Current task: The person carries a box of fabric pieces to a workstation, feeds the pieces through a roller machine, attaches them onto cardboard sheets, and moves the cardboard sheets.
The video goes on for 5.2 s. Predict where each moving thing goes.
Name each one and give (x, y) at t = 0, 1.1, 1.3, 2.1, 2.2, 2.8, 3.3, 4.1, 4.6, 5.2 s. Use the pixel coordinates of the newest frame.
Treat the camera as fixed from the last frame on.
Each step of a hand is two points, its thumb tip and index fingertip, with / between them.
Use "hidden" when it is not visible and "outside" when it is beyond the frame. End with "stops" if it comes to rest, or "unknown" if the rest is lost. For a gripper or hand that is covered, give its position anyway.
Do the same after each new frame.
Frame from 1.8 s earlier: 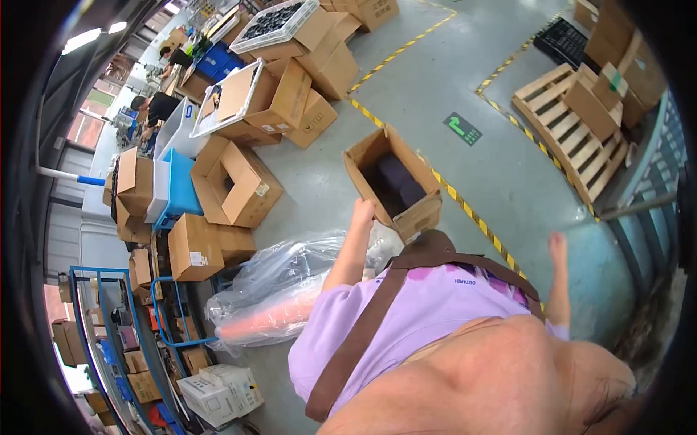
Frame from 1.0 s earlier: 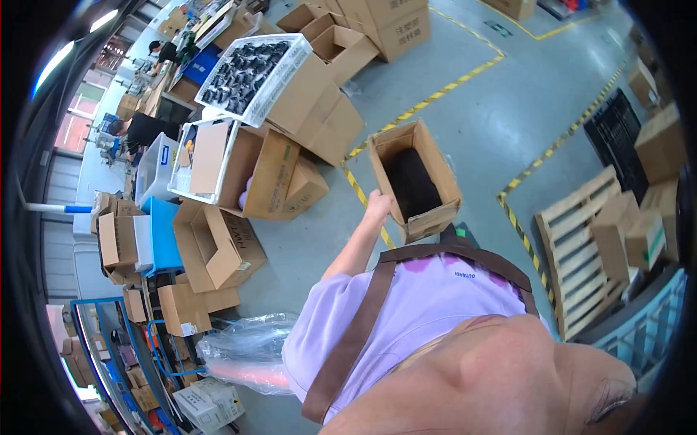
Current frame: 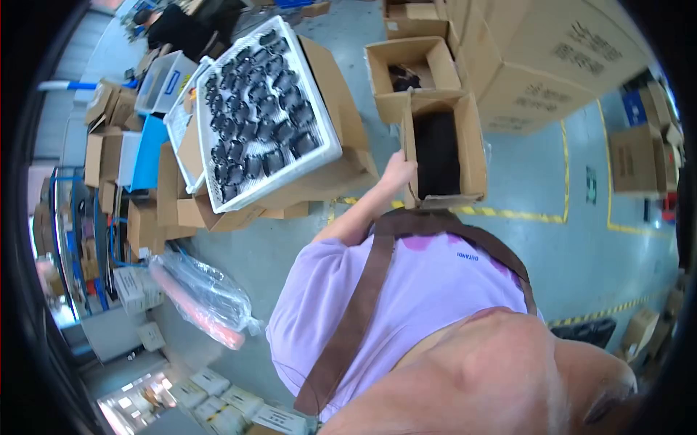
open cardboard box: (442, 148) (428, 32) (421, 27) (400, 17) (400, 17) (383, 11) outside outside outside outside
left hand: (411, 163)/(416, 158) (417, 33)/(410, 31) (410, 30)/(403, 28) (389, 21)/(379, 18) (389, 21)/(378, 17) (373, 14)/(366, 13) outside outside outside outside
right hand: (508, 261)/(507, 262) (468, 40)/(466, 38) (460, 31)/(459, 30) (437, 16)/(437, 15) (437, 17)/(437, 16) (419, 12)/(419, 12) outside outside outside outside

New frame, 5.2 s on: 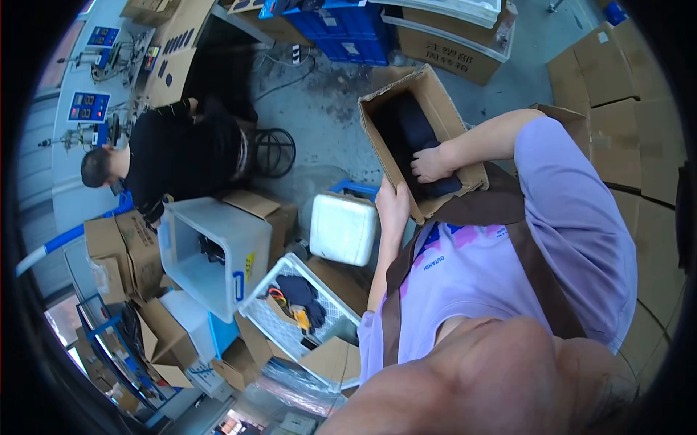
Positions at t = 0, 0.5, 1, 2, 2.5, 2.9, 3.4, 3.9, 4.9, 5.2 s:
open cardboard box: (420, 141) (384, 86) (374, 42) (359, 44) (359, 46) (358, 41) (369, 30) (371, 35) (372, 49) (371, 54)
stack of dark fabric pieces: (436, 172) (403, 126) outside outside stops
stack of dark fabric pieces: hidden hidden (391, 49) (376, 48) (376, 51) (369, 48) (397, 89) (401, 93) (399, 66) (379, 33)
left hand: (398, 182)/(393, 169) (370, 122)/(364, 117) (363, 68)/(358, 66) (354, 68)/(348, 68) (356, 70)/(351, 71) (358, 61)/(351, 65) (368, 52)/(358, 56) (371, 61)/(358, 63) (369, 73)/(363, 75) (369, 76)/(363, 77)
right hand: (438, 174)/(423, 176) (412, 117)/(385, 118) outside outside outside outside (396, 89)/(385, 99) (395, 96)/(376, 107) (399, 70)/(379, 80) (375, 26)/(365, 41)

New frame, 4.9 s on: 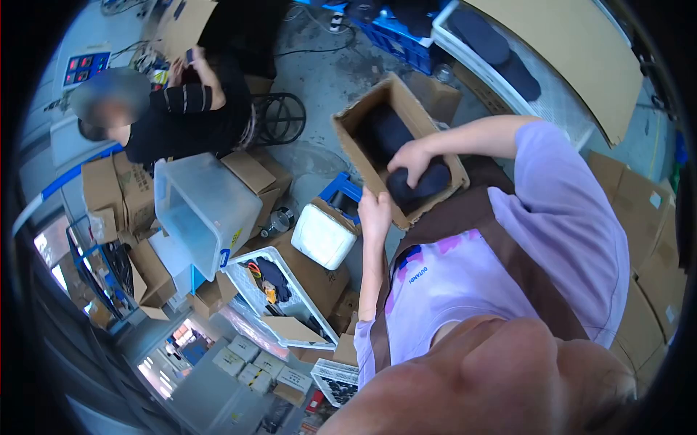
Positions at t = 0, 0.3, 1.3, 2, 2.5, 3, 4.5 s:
open cardboard box: (400, 149) (411, 143) (373, 143) (351, 192) (353, 232) (335, 286) (226, 333)
stack of dark fabric pieces: (419, 181) (411, 152) (531, 84) (518, 86) stops
left hand: (380, 191)/(375, 180) (380, 190)/(376, 177) (381, 179)/(374, 166) (396, 177)/(391, 178) (386, 193)/(381, 184) (364, 246)/(362, 236) (232, 317)/(233, 313)
right hand: (416, 186)/(394, 177) (412, 141)/(398, 131) (529, 82)/(520, 59) (418, 168)/(413, 167) (412, 167)/(412, 164) (398, 216)/(398, 211) (313, 306)/(308, 300)

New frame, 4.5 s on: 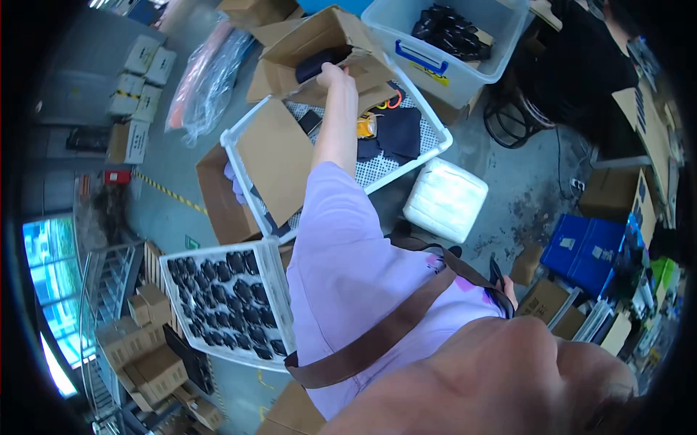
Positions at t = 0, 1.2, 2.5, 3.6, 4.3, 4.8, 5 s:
open cardboard box: (323, 60) (369, 71) (637, 207) hidden hidden hidden hidden
dark oval fabric piece: hidden hidden (603, 311) (636, 316) (642, 310) (646, 304) (648, 293)
dark oval fabric piece: (497, 276) (494, 287) (613, 298) (665, 276) (657, 283) stops
left hand: (327, 66)/(326, 65) (335, 46)/(341, 49) (613, 304)/(614, 301) (664, 283)/(666, 277) (655, 288)/(655, 286) stops
right hand: (497, 287)/(502, 277) (494, 297)/(499, 292) (606, 312)/(611, 309) (635, 325)/(634, 322) (643, 312)/(643, 314) stops

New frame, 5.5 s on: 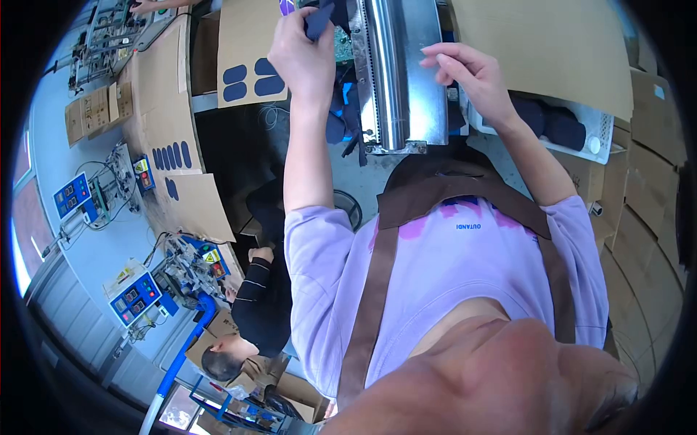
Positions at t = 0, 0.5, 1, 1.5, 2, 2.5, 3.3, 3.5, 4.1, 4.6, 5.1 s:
dark oval fabric piece: (340, 13) (496, 55) (483, 51) stops
dark oval fabric piece: (318, 22) (487, 144) (394, 110) (428, 124) (473, 112) (432, 11) (400, 12) (380, 13) (344, 10) (525, 65) (523, 52)
left hand: (328, 20)/(318, 12) (477, 137)/(503, 104) (418, 105)/(425, 86) (431, 118)/(451, 105) (440, 115)/(440, 98) (341, 41)/(342, 30) (359, 7)/(356, 8) (357, 7)/(354, 9) (325, 10)/(319, 14) (536, 115)/(548, 105) (518, 121)/(518, 108)
right hand: (443, 60)/(425, 53) (531, 52)/(500, 36) (505, 46)/(491, 36) (506, 71)/(491, 46) (501, 96)/(496, 85) (459, 10)/(456, 3) (413, 11)/(413, 6) (417, 15)/(416, 9) (462, 67)/(447, 58) (555, 55)/(529, 45) (533, 48)/(526, 34)

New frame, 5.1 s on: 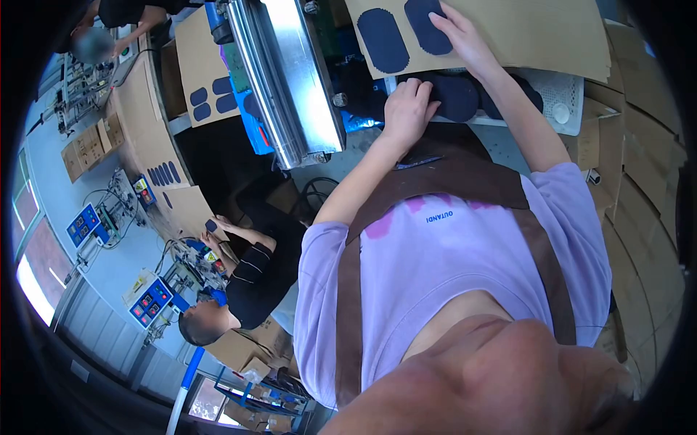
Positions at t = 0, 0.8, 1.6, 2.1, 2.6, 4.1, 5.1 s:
dark oval fabric piece: hidden (432, 90) (298, 25) (281, 34) (254, 35) (476, 14) (458, 18)
left hand: (435, 103)/(430, 90) (419, 91)/(412, 89) (293, 148)/(286, 138) (228, 66)/(229, 59) (240, 47)/(243, 47) (443, 111)/(439, 99) (436, 100)/(431, 96)
right hand: (433, 16)/(429, 1) (444, 76)/(440, 65) (304, 9)/(315, 9) (281, 25)/(289, 9) (268, 36)/(263, 32) (489, 1)/outside (456, 85)/(452, 62)

